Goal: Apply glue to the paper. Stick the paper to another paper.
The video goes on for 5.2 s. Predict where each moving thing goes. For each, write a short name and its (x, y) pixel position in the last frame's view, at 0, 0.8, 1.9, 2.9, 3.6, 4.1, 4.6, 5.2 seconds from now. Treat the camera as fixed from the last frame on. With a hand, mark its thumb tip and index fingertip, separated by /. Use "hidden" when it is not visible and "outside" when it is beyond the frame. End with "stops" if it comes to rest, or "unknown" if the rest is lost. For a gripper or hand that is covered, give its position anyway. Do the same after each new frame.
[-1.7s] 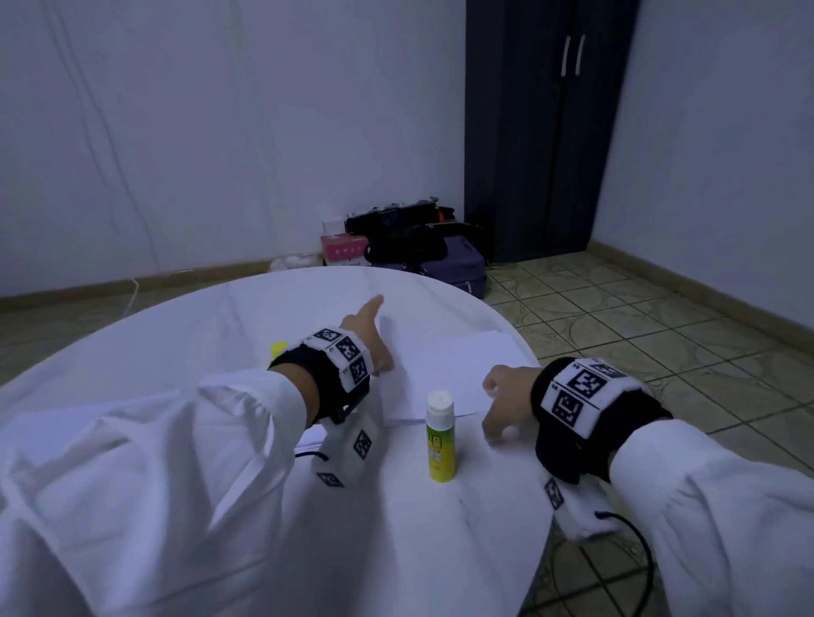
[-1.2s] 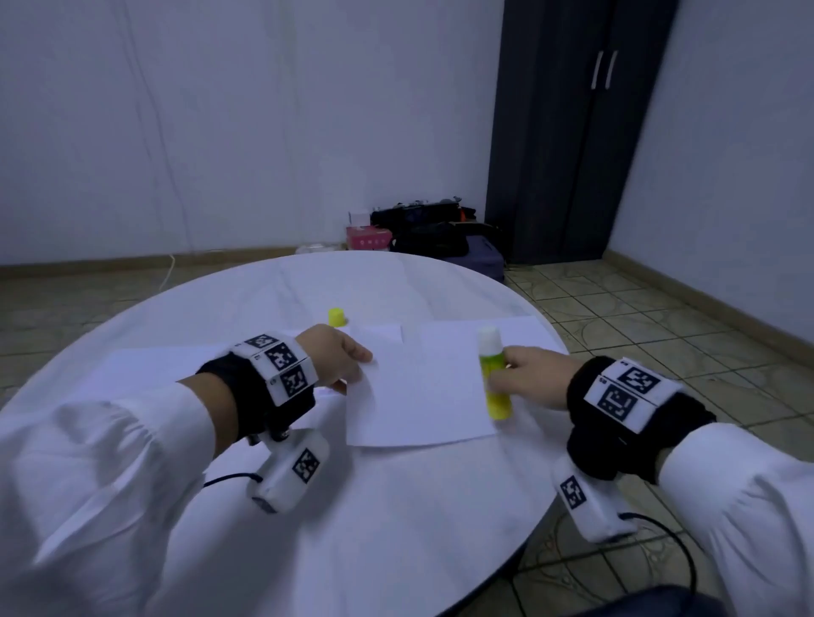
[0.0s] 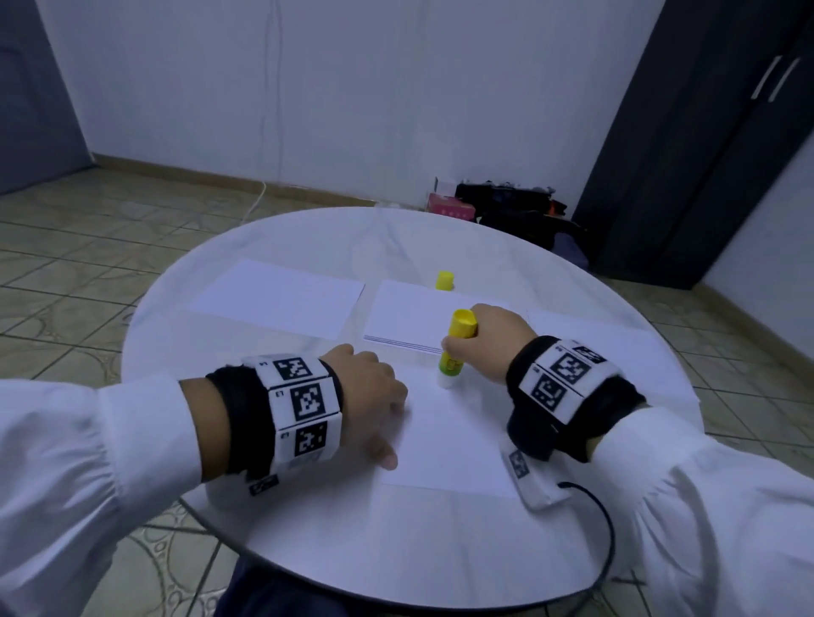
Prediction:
yellow glue stick: (457, 346) (414, 356) (595, 435) (616, 441) (602, 376) hidden hidden hidden
left hand: (402, 461)/(402, 405) (390, 477)/(396, 352) (383, 484)/(402, 369) (382, 480)/(429, 380) (344, 472)/(383, 362) (309, 371)/(298, 297) (236, 330)/(210, 325) (253, 320)/(216, 308)
right hand: (447, 337)/(465, 337) (402, 348)/(427, 347) (584, 428)/(600, 426) (607, 438)/(615, 435) (582, 408)/(607, 386) (453, 384)/(486, 396) (304, 318)/(350, 304) (311, 314)/(329, 305)

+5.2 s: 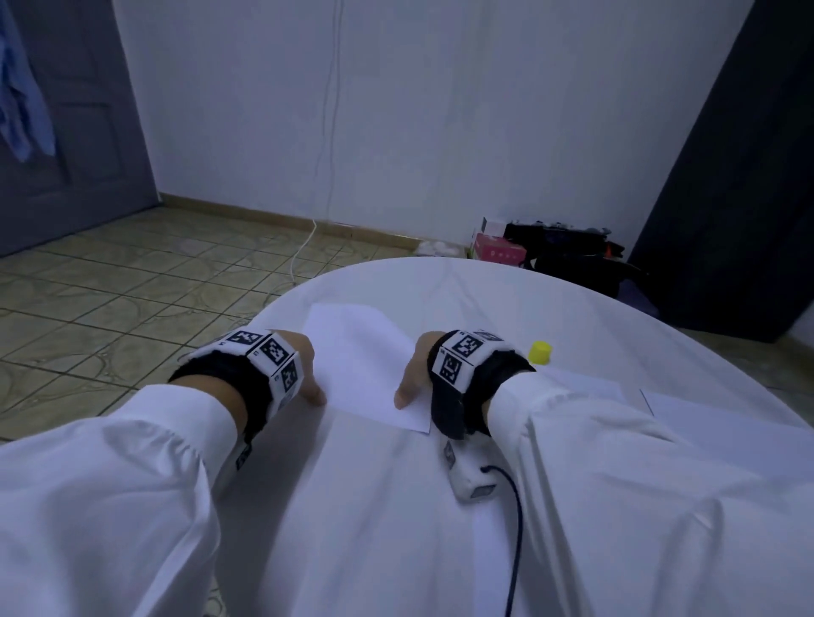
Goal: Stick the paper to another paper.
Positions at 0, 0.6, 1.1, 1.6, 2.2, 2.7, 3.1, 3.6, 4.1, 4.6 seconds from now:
white paper sheet: (365, 364) (434, 333) outside outside outside outside outside outside outside outside
left hand: (331, 398)/(294, 384) (327, 352)/(334, 342) (507, 567)/(519, 554) (499, 603)/(509, 589) (506, 610)/(508, 588) (496, 609)/(504, 590) (499, 610)/(507, 591) (497, 612)/(502, 589) (491, 607)/(473, 581) outside/(713, 545)
right hand: (403, 399)/(423, 389) (486, 392)/(497, 379) outside outside outside outside outside outside outside/(691, 545) outside/(723, 599)

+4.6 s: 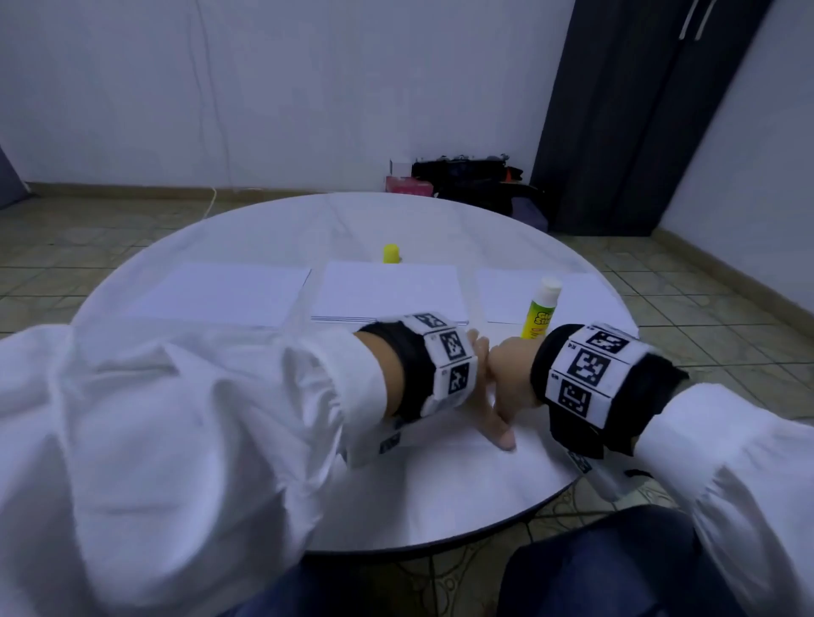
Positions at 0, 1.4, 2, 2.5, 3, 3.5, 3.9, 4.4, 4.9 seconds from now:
white paper sheet: (439, 413) (439, 413) (439, 413) (439, 413) (439, 413) (400, 389) (371, 317) (385, 281) (390, 264)
left hand: (510, 446)/(492, 355) (310, 443)/(319, 334) (396, 441)/(392, 337) (403, 436)/(390, 333) (313, 444)/(328, 327) (314, 386)/(331, 332) (279, 327)/(304, 304) (345, 323)/(328, 278) (353, 327)/(334, 278)
right hand: (495, 418)/(489, 384) (392, 434)/(364, 342) (503, 432)/(467, 338) (504, 436)/(478, 354) (487, 415)/(465, 349) (411, 463)/(433, 357) (430, 336)/(452, 342) (422, 322)/(446, 304) (432, 332)/(446, 312)

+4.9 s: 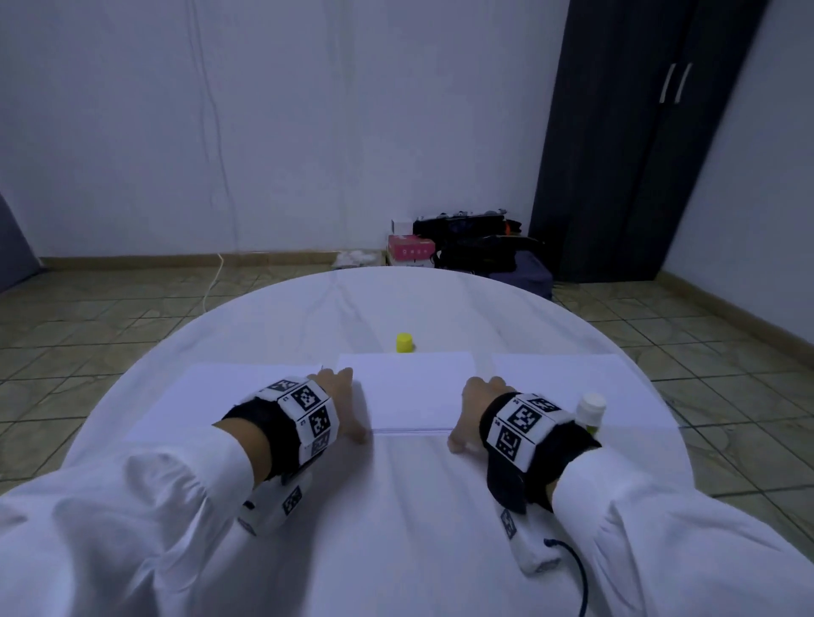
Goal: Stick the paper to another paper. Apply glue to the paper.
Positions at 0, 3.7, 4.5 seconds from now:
left hand: (370, 439)/(347, 379) (518, 367)/(516, 364) (523, 377)/(523, 357)
right hand: (457, 444)/(470, 418) (617, 420)/(623, 408) (609, 426)/(633, 424)

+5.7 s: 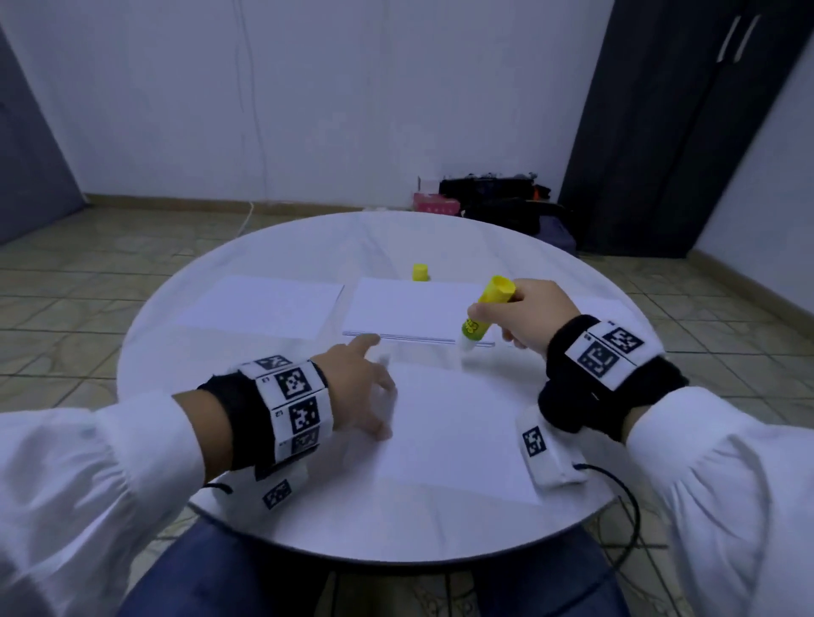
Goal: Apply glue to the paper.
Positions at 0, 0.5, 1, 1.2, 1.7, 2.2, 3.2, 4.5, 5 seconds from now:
yellow glue stick: (485, 313) (384, 335) (488, 338) (508, 337) (380, 349) (385, 419) (555, 345) (588, 342) (583, 344)
white paper sheet: (458, 426) (428, 420) stops
left hand: (394, 437)/(396, 386) (397, 441)/(385, 402) (378, 453)/(382, 393) (373, 453)/(380, 379) (372, 458)/(373, 353) (384, 483)/(377, 362) (370, 472)/(415, 381) (332, 443)/(383, 362) (334, 435)/(363, 339)
right hand: (468, 309)/(482, 319) (363, 325)/(393, 327) (475, 330)/(498, 335) (496, 330)/(518, 330) (357, 340)/(386, 337) (362, 416)/(392, 413) (524, 331)/(552, 342) (564, 355)/(567, 346) (575, 394)/(604, 394)

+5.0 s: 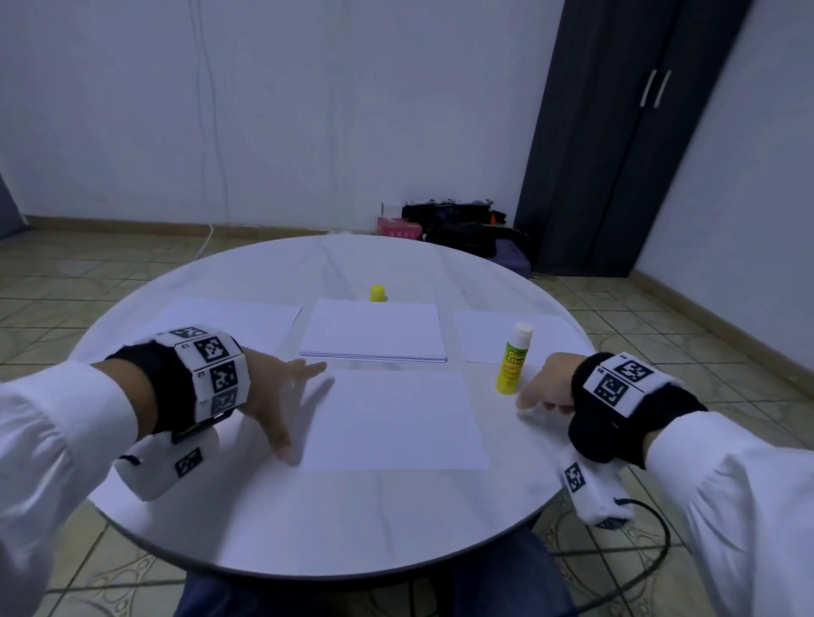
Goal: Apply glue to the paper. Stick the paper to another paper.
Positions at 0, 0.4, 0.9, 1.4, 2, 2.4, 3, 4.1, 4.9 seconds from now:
white paper sheet: (226, 322) (226, 322) (221, 324) (214, 312) (315, 301) (398, 374) (388, 406) (383, 418) (386, 417)
left hand: (287, 455)/(320, 359) (229, 356)/(220, 316) (183, 341)/(175, 342) (190, 351)/(179, 341) (247, 336)/(257, 325) (321, 399)/(334, 384) (309, 439)/(319, 427) (303, 457)/(312, 440) (300, 454)/(309, 441)
right hand: (518, 403)/(542, 402) (351, 347)/(375, 346) (248, 339)/(291, 324) (232, 334)/(259, 317) (367, 315)/(377, 315) (462, 405)/(469, 398) (459, 422)/(468, 416) (472, 445)/(473, 432) (465, 446)/(479, 434)

